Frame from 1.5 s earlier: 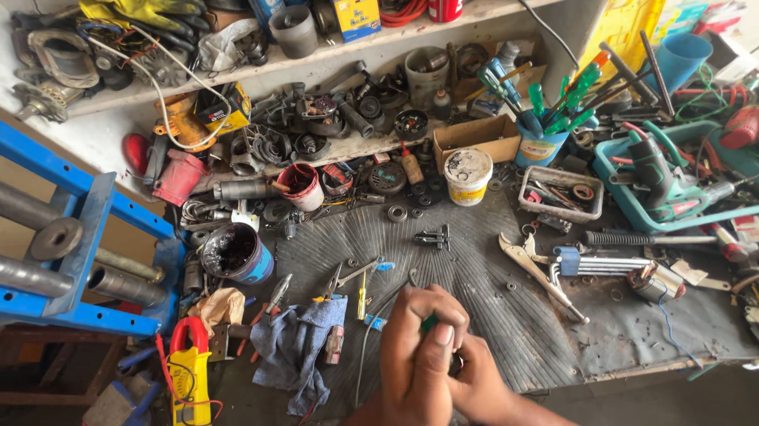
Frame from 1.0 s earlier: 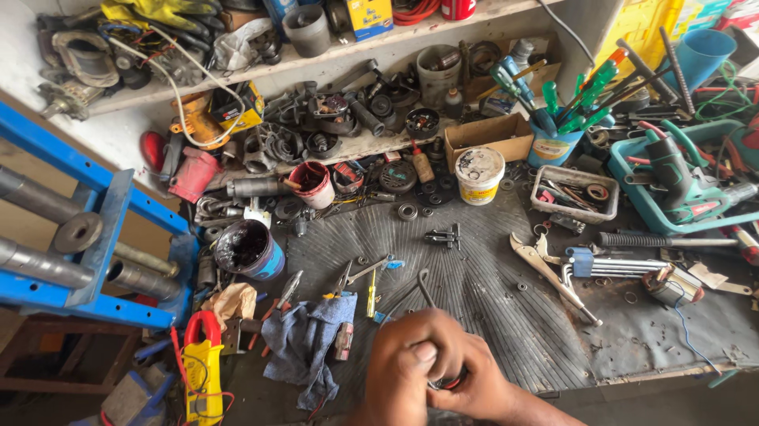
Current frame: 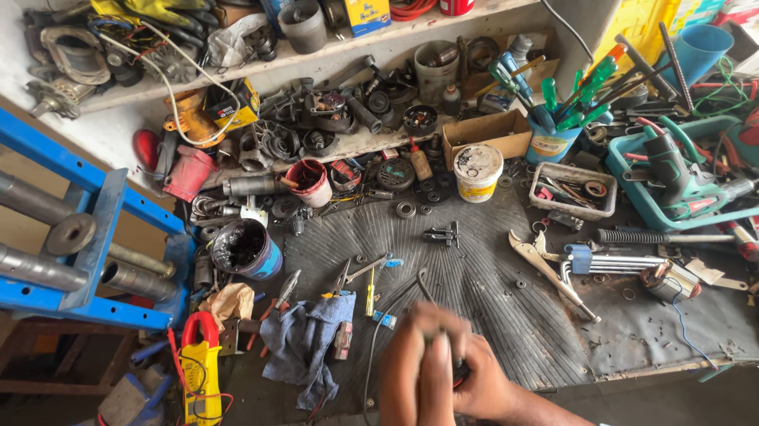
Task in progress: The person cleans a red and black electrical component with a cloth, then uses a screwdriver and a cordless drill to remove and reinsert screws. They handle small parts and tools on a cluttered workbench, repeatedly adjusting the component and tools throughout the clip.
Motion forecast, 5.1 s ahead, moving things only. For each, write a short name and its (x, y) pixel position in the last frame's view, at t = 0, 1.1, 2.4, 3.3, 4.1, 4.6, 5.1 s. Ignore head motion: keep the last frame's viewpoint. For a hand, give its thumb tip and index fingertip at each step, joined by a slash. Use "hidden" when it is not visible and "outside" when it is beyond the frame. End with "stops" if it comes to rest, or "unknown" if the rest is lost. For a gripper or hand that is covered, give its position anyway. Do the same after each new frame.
red and black angle grinder: (458, 379) hidden hidden hidden (453, 325) stops
green-handled screwdriver: hidden hidden hidden hidden (316, 281) (322, 251) (322, 251)
left hand: (445, 336)/(462, 338) (419, 361)/(435, 388) (456, 354)/(480, 348) (435, 347)/(448, 346) (362, 285)/(369, 273) (382, 323)/(394, 301) (335, 312)/(345, 286)
right hand: (427, 385)/(431, 349) (429, 381)/(446, 337) (439, 365)/(433, 344) (417, 358)/(427, 342) (441, 346)/(417, 334) (453, 395)/(438, 378) (521, 291)/(510, 264)

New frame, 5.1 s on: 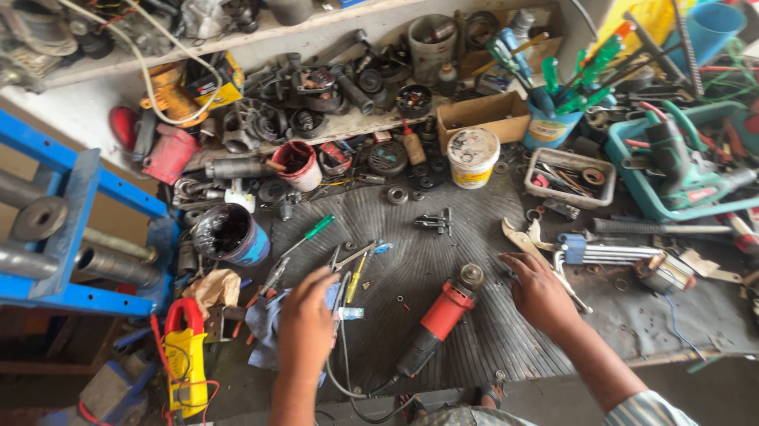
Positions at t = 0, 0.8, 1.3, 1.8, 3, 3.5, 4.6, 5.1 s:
red and black angle grinder: (441, 319) (444, 319) (462, 311) (474, 310) (461, 308) (454, 328) (439, 326) (433, 328)
green-handled screwdriver: (307, 237) (307, 237) (307, 237) (307, 237) (307, 237) (307, 237) (307, 238) (306, 181)
left hand: (321, 303)/(331, 276) (365, 236)/(359, 232) (461, 268)/(458, 257) (488, 282)/(482, 273) (492, 327)/(449, 280) (460, 352)/(464, 305) (293, 245)/(290, 240) (321, 197)/(321, 191)
right hand: (512, 282)/(502, 255) (473, 280)/(473, 269) (484, 284)/(481, 266) (491, 316)/(498, 280) (481, 312)/(490, 263) (461, 347)/(478, 282) (465, 342)/(483, 287) (467, 345)/(479, 294)

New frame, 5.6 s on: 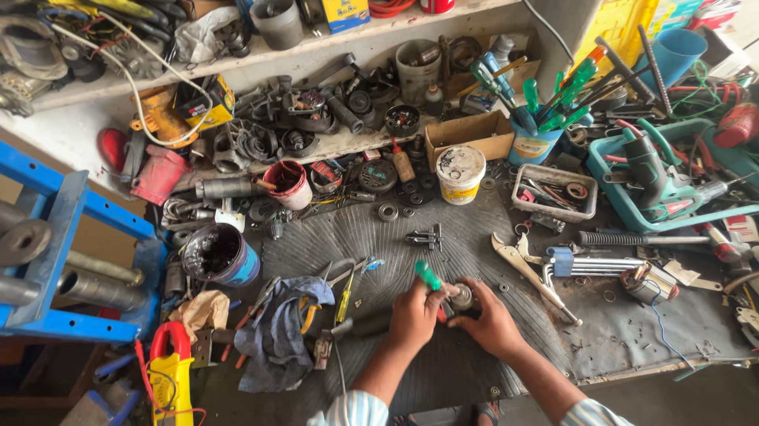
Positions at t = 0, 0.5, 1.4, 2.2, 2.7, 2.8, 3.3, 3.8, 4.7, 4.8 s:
green-handled screwdriver: (434, 283) (430, 282) (441, 293) (442, 283) (443, 286) (445, 290) (458, 290) (458, 284) (447, 285) (447, 286)
left hand: (445, 287)/(444, 282) (448, 286)/(447, 284) (457, 293)/(459, 290) (457, 288)/(462, 290) (456, 291)/(461, 289) (457, 295)/(460, 290) (460, 305)/(453, 289) (447, 324)/(439, 280) stops
right hand: (443, 323)/(457, 275) (442, 315)/(456, 266) (441, 313)/(449, 257) (445, 310)/(451, 263) (443, 310)/(445, 270) (444, 311)/(447, 270) (461, 278)/(441, 291) (462, 273)/(457, 287) (450, 272)/(441, 282) (452, 270)/(445, 284)

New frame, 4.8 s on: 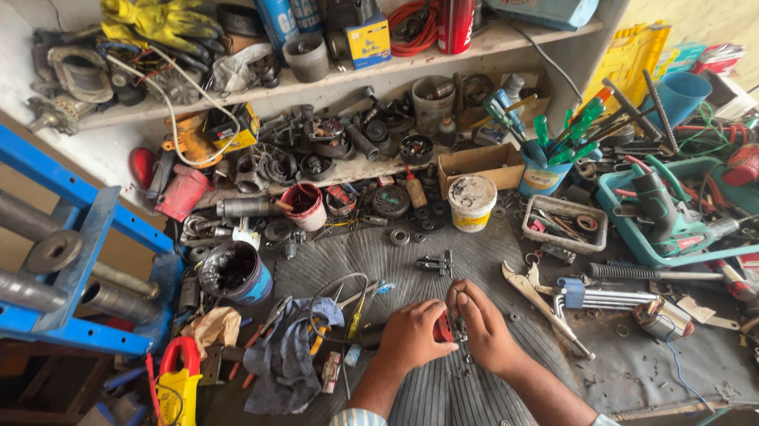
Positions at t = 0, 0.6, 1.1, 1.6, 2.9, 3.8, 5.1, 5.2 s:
green-handled screwdriver: (457, 312) (483, 304) (514, 375) (476, 362) (491, 365) (498, 369) (466, 316) (466, 316)
left hand: (454, 349)/(445, 307) (455, 350)/(449, 304) (493, 389)/(486, 384) (458, 361)/(446, 361) (478, 388)/(460, 355) (483, 390)/(474, 389) (465, 328)/(459, 319) (466, 328)/(461, 319)
right hand: (463, 296)/(456, 309) (490, 279)/(483, 291) (557, 335)/(547, 339) (536, 330)/(532, 337) (562, 332)/(552, 340) (534, 329)/(523, 347) (468, 289)/(462, 308) (470, 291)/(461, 307)

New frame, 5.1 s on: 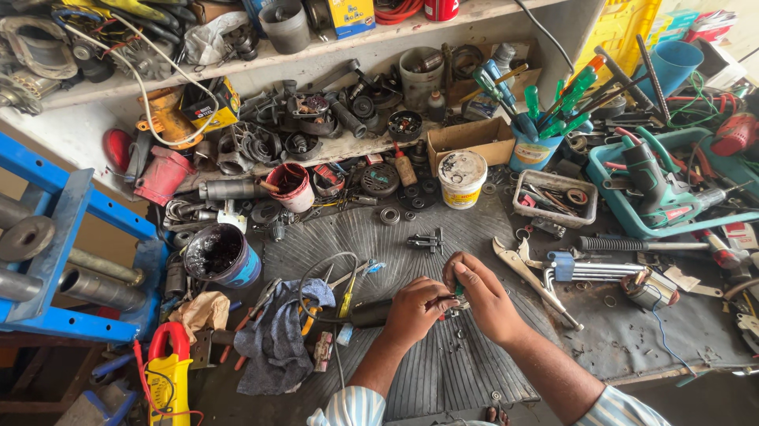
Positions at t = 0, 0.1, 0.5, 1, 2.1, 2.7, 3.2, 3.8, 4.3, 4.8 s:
left hand: (457, 303)/(451, 295) (458, 304)/(452, 294) (458, 304)/(451, 294) (457, 303)/(453, 293) (457, 304)/(451, 292) (447, 324)/(442, 265) stops
right hand: (460, 265)/(453, 284) (461, 266)/(453, 283) (462, 279)/(453, 292) (463, 276)/(454, 290) (459, 280)/(453, 293) (463, 285)/(455, 299) (468, 285)/(466, 299) (467, 284)/(467, 299) (467, 285)/(471, 301) (473, 285)/(474, 302)

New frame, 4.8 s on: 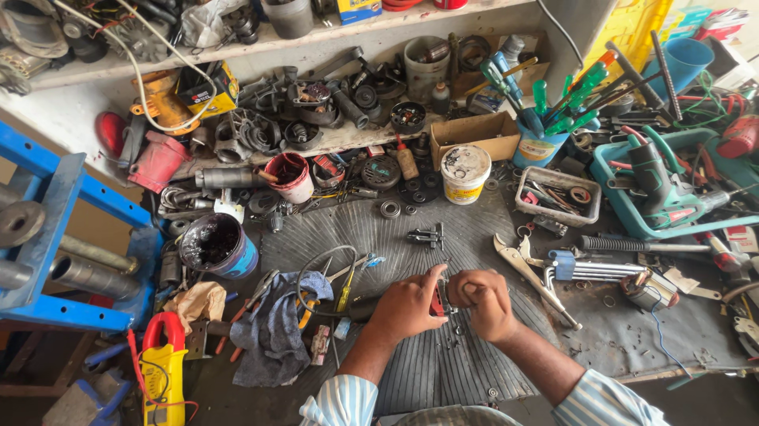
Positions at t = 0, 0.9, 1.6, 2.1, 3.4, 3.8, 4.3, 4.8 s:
left hand: (445, 322)/(442, 265) (453, 318)/(444, 271) (459, 316)/(440, 274) (460, 314)/(442, 275) (457, 316)/(443, 277) (457, 316)/(444, 277) (456, 316)/(444, 276) (458, 318)/(440, 284)
right hand: (474, 284)/(474, 301) (479, 276)/(472, 290) (475, 276)/(467, 292) (474, 274)/(463, 293) (473, 277)/(475, 305) (465, 277)/(471, 305) (450, 286)/(462, 309) (446, 274)/(459, 298)

